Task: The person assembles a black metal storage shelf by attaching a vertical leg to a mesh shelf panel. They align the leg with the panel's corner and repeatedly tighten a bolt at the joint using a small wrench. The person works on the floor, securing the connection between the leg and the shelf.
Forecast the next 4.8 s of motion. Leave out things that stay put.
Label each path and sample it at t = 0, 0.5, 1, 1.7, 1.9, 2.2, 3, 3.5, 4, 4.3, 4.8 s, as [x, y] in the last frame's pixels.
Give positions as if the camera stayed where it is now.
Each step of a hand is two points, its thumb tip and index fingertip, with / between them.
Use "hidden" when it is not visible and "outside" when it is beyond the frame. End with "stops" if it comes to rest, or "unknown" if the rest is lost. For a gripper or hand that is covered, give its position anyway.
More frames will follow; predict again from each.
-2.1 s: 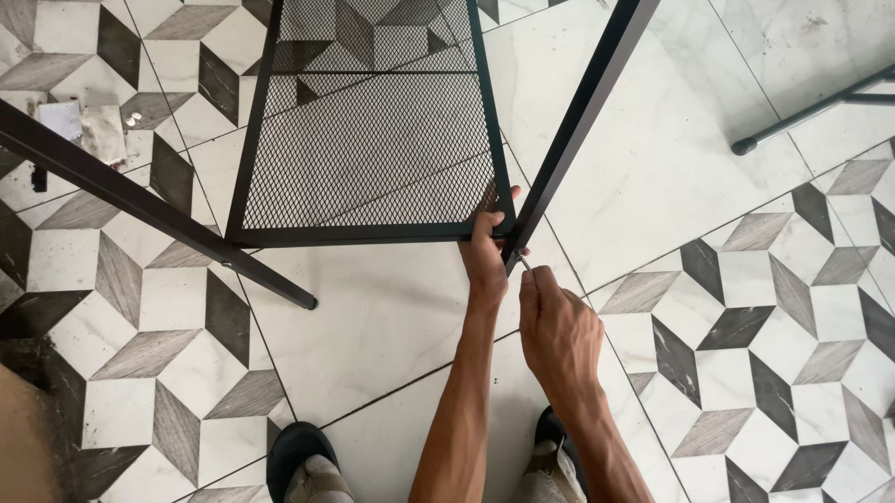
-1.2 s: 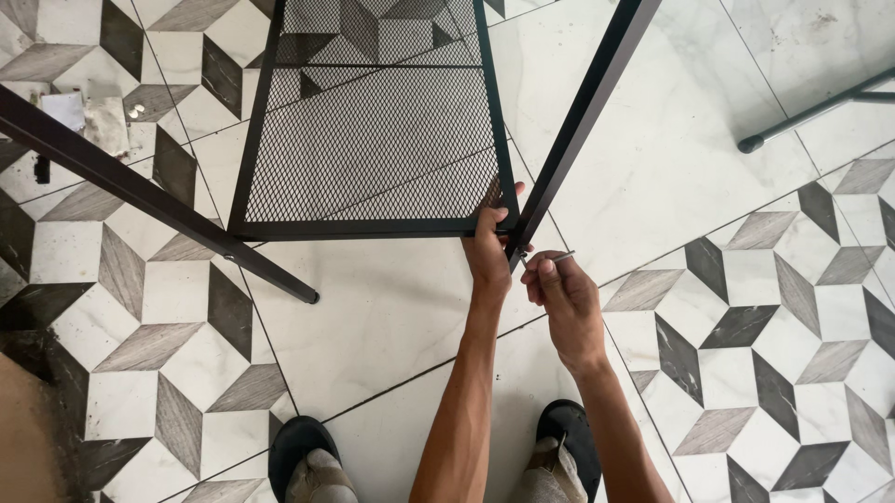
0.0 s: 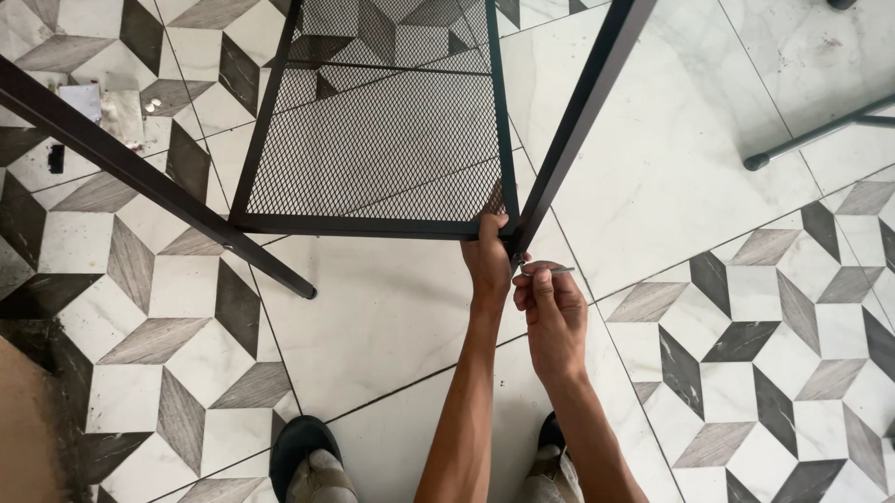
black square metal leg: [573, 126] [560, 127] [529, 131] [517, 131] [515, 134] [538, 138] [540, 140] [531, 163] [533, 193] [534, 180] [535, 183]
small silver hex key: [554, 271] [530, 277] [503, 290] [505, 284] [514, 273] [527, 275] [532, 266] [530, 266] [529, 263] [530, 261] [516, 266]
left hand: [499, 214]/[514, 204] [497, 220]/[519, 207] [490, 216]/[496, 225] [493, 219]/[515, 214] [482, 211]/[500, 196] [362, 202]/[362, 172] [375, 234]/[370, 256] outside/[578, 8] outside/[582, 3] outside/[573, 18] outside/[572, 34]
right hand: [544, 272]/[527, 273] [529, 279]/[546, 277] [519, 273]/[530, 292] [516, 273]/[502, 276] [520, 276]/[508, 270] [533, 278]/[520, 272] [537, 269]/[524, 264] [537, 263]/[523, 257] [532, 265]/[535, 267] [529, 262]/[521, 278] [538, 261]/[512, 258]

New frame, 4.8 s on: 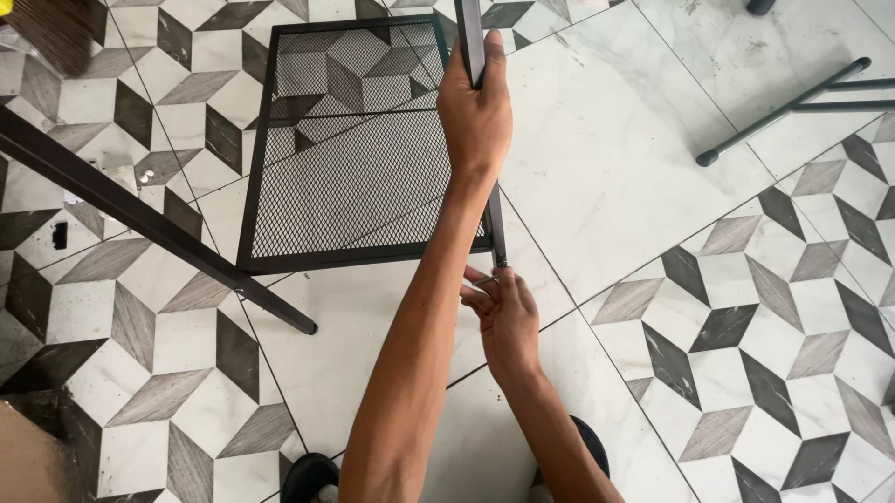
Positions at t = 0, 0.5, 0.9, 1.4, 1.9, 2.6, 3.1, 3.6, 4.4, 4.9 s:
black square metal leg: [495, 203] [494, 207] [495, 211] [497, 211] [494, 211] [538, 192] [515, 168] [568, 164] [610, 162] [611, 160]
small silver hex key: [494, 279] [480, 285] [488, 276] [527, 265] [538, 240] [559, 275] [536, 256] [536, 260] [536, 265] [546, 256]
small metal bolt: [501, 265] [501, 264] [500, 263] [500, 269] [493, 271] hidden hidden [488, 263] [487, 260] [490, 250]
left hand: [494, 40]/[505, 76] [496, 42]/[505, 74] [497, 44]/[508, 75] [514, 42]/[524, 63] [522, 36]/[527, 66] [527, 107]/[525, 123] [481, 298]/[500, 332] [466, 295]/[470, 327] [461, 285]/[451, 314] [462, 275]/[453, 303]
right hand: [512, 272]/[490, 273] [492, 280]/[496, 272] [477, 284]/[501, 295] [510, 279]/[510, 283] [528, 253]/[516, 258] [523, 289]/[539, 290] [500, 265]/[522, 272] [498, 273]/[524, 279] [499, 272]/[518, 280] [503, 261]/[524, 271]

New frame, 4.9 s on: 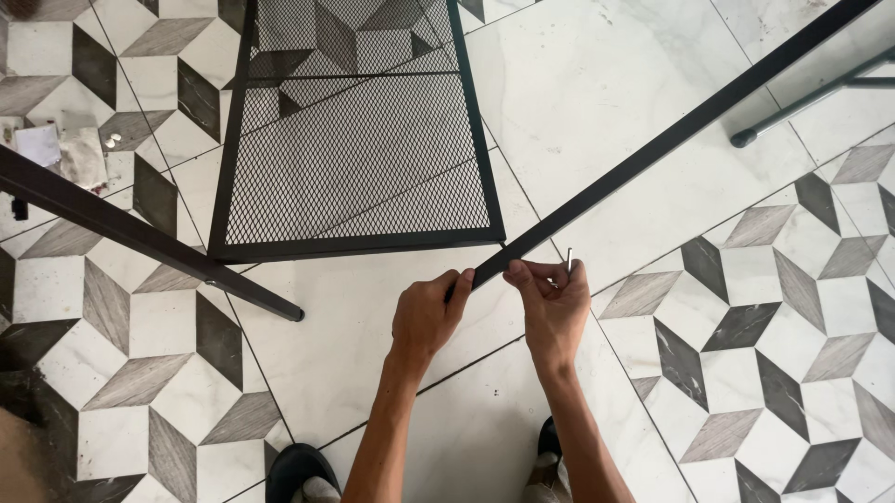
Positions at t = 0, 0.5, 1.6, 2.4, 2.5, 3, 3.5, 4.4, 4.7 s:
black square metal leg: [657, 149] [672, 161] [673, 172] [674, 193] [675, 194] [674, 195] [672, 187] [671, 179] [671, 174]
small silver hex key: [569, 260] [564, 264] [551, 268] [530, 258] [535, 257] [544, 256] [556, 254] [539, 259] [554, 254]
left hand: [471, 274]/[459, 303] [469, 267]/[454, 299] [466, 259]/[450, 288] [468, 257]/[451, 280] [466, 256]/[449, 276] [467, 256]/[446, 277] [464, 254]/[443, 286] stops
right hand: [519, 263]/[542, 275] [513, 268]/[540, 276] [511, 264]/[531, 273] [517, 260]/[523, 276] [519, 259]/[522, 274] stops

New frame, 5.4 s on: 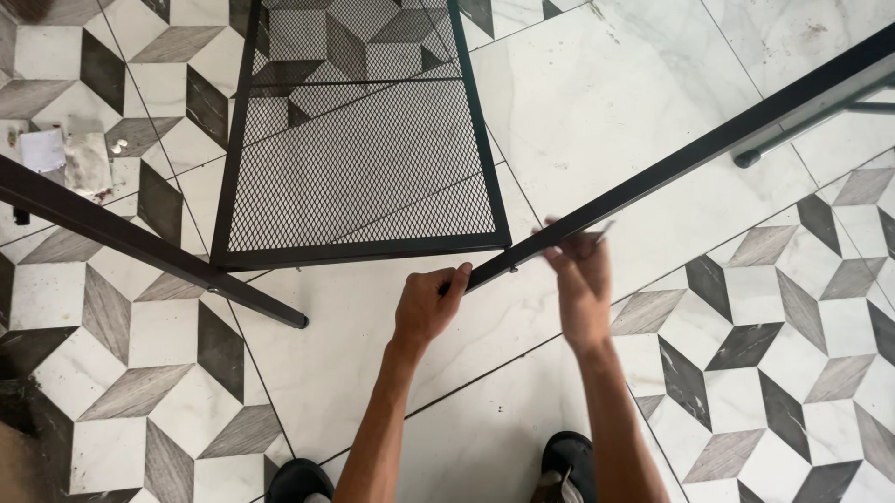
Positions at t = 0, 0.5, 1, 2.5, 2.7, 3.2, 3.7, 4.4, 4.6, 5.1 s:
black square metal leg: [671, 166] [627, 146] [551, 146] [558, 146] [573, 148] [591, 148] [614, 148] [679, 189] [669, 194] [654, 182]
black mesh shelf panel: [358, 112] [358, 112] [358, 112] [347, 125] [344, 124] [348, 125] [348, 127] [342, 130] [339, 128] [335, 126]
small silver hex key: [603, 233] [595, 217] [557, 210] [557, 233] [567, 234] [568, 240] [575, 249] [596, 268] [599, 262] [584, 255]
left hand: [468, 266]/[451, 303] [472, 271]/[471, 305] [479, 263]/[505, 287] [483, 235]/[505, 234] [480, 229]/[501, 243] [516, 284]/[493, 228] [523, 284]/[502, 240] [524, 286]/[505, 253] [526, 283]/[508, 254] [521, 277]/[509, 246]
right hand: [552, 248]/[561, 235] [541, 235]/[566, 239] [517, 236]/[529, 222] [519, 249]/[540, 255] [524, 253]/[531, 239] [525, 259]/[531, 240] [528, 265]/[539, 249] [542, 276]/[548, 253] [543, 271]/[550, 247] [534, 262]/[545, 232]

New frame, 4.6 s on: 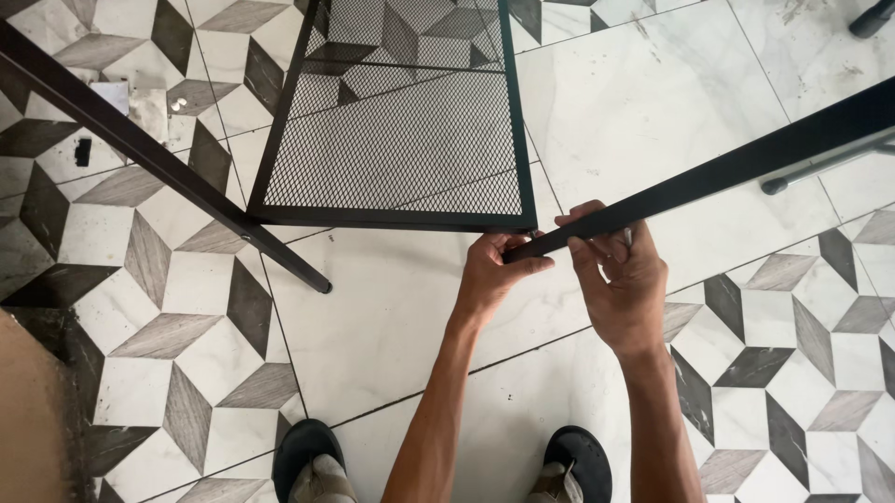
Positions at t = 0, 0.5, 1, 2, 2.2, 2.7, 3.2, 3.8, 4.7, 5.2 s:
black square metal leg: [699, 182] [686, 171] [678, 149] [649, 121] [640, 116] [636, 119] [633, 120] [631, 120] [630, 122] [624, 125]
small silver hex key: [628, 236] [614, 230] [604, 219] [601, 212] [598, 212] [598, 209] [598, 210] [603, 207] [532, 242] [525, 244]
left hand: [551, 265]/[536, 237] [548, 259]/[538, 231] [547, 252]/[539, 224] [542, 237]/[539, 218] [530, 224]/[538, 225] [526, 223]/[534, 218] [539, 243]/[532, 217] [542, 237]/[537, 223] [509, 225]/[525, 216] [510, 224]/[525, 216]
right hand: [573, 243]/[583, 219] [566, 234]/[580, 206] [557, 222]/[572, 198] [553, 218]/[573, 209] [552, 214]/[578, 216] [551, 214]/[578, 216] [552, 215]/[578, 217] [554, 219]/[581, 207] [534, 244]/[543, 257] [532, 247]/[541, 258]

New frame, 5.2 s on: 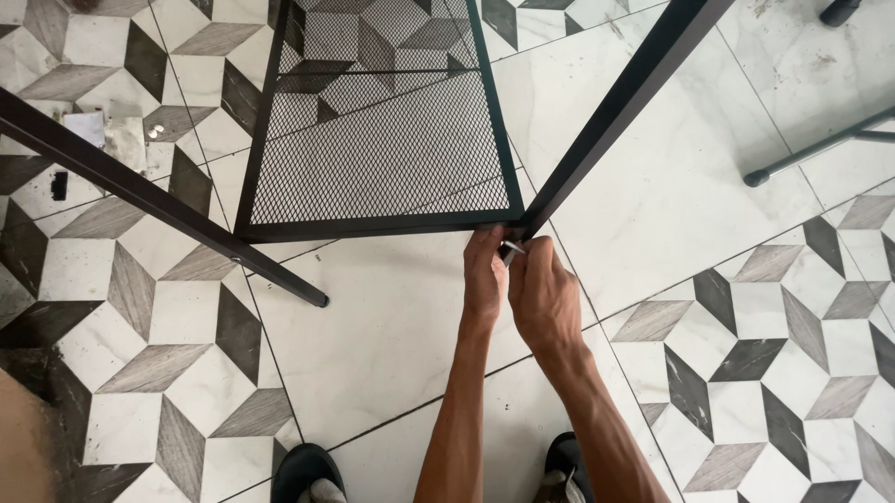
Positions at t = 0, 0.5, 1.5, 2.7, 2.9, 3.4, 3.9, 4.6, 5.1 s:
black square metal leg: [604, 123] [598, 119] [591, 124] [585, 127] [585, 127] [562, 124] [558, 121] [552, 123] [550, 124]
small silver hex key: [513, 247] [526, 246] [519, 236] [532, 254] [530, 251] [521, 250] [541, 265] [546, 250] [540, 250]
right hand: [521, 250]/[530, 260] [520, 250]/[533, 260] [522, 243]/[531, 255] [535, 269]/[535, 281] [531, 267]/[535, 287] [522, 255]/[526, 287] [529, 266]/[523, 275] [529, 248]/[526, 261] [519, 249]/[524, 253]

